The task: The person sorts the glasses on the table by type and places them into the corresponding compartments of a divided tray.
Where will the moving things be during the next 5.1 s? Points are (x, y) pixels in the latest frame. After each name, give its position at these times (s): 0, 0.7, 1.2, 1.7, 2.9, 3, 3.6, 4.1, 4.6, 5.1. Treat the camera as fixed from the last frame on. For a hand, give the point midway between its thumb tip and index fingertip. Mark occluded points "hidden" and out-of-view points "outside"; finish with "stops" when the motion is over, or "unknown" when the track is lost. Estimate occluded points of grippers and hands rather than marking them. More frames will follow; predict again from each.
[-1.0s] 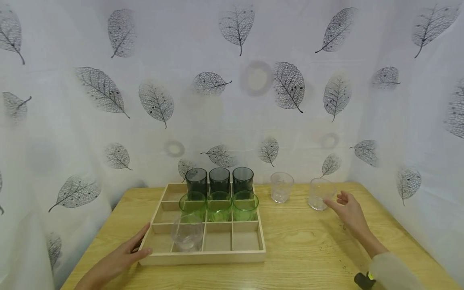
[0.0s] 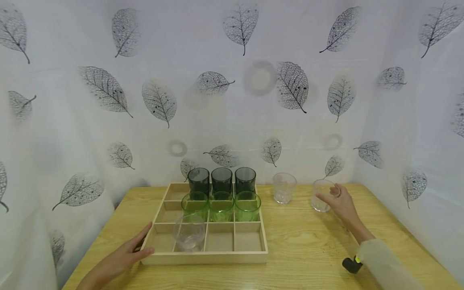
clear drinking glass: (323, 196) (324, 204) (316, 215) (304, 226) (262, 230) (258, 230) (240, 228) (227, 227) (220, 226) (221, 232)
right hand: (327, 188) (329, 196) (319, 206) (305, 215) (260, 221) (256, 220) (240, 219) (225, 216) (219, 218) (222, 226)

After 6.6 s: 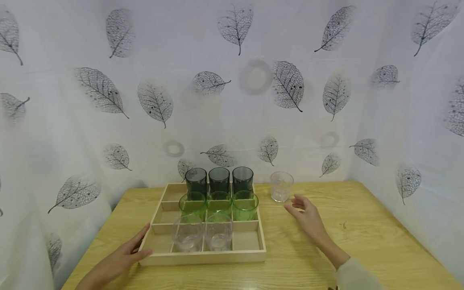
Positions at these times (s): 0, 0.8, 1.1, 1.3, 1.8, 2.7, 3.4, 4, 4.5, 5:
clear drinking glass: (281, 187) (281, 187) (281, 186) (280, 186) (280, 187) (283, 204) (282, 221) (271, 228) (256, 225) (252, 226)
right hand: (290, 200) (290, 186) (286, 181) (284, 179) (282, 179) (283, 194) (281, 210) (270, 218) (256, 215) (252, 217)

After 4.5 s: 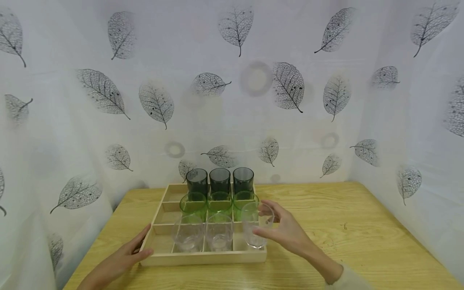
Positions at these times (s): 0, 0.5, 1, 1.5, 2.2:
clear drinking glass: (257, 226) (252, 226) (251, 230) stops
right hand: (256, 215) (253, 217) (251, 223) (253, 225) (278, 213)

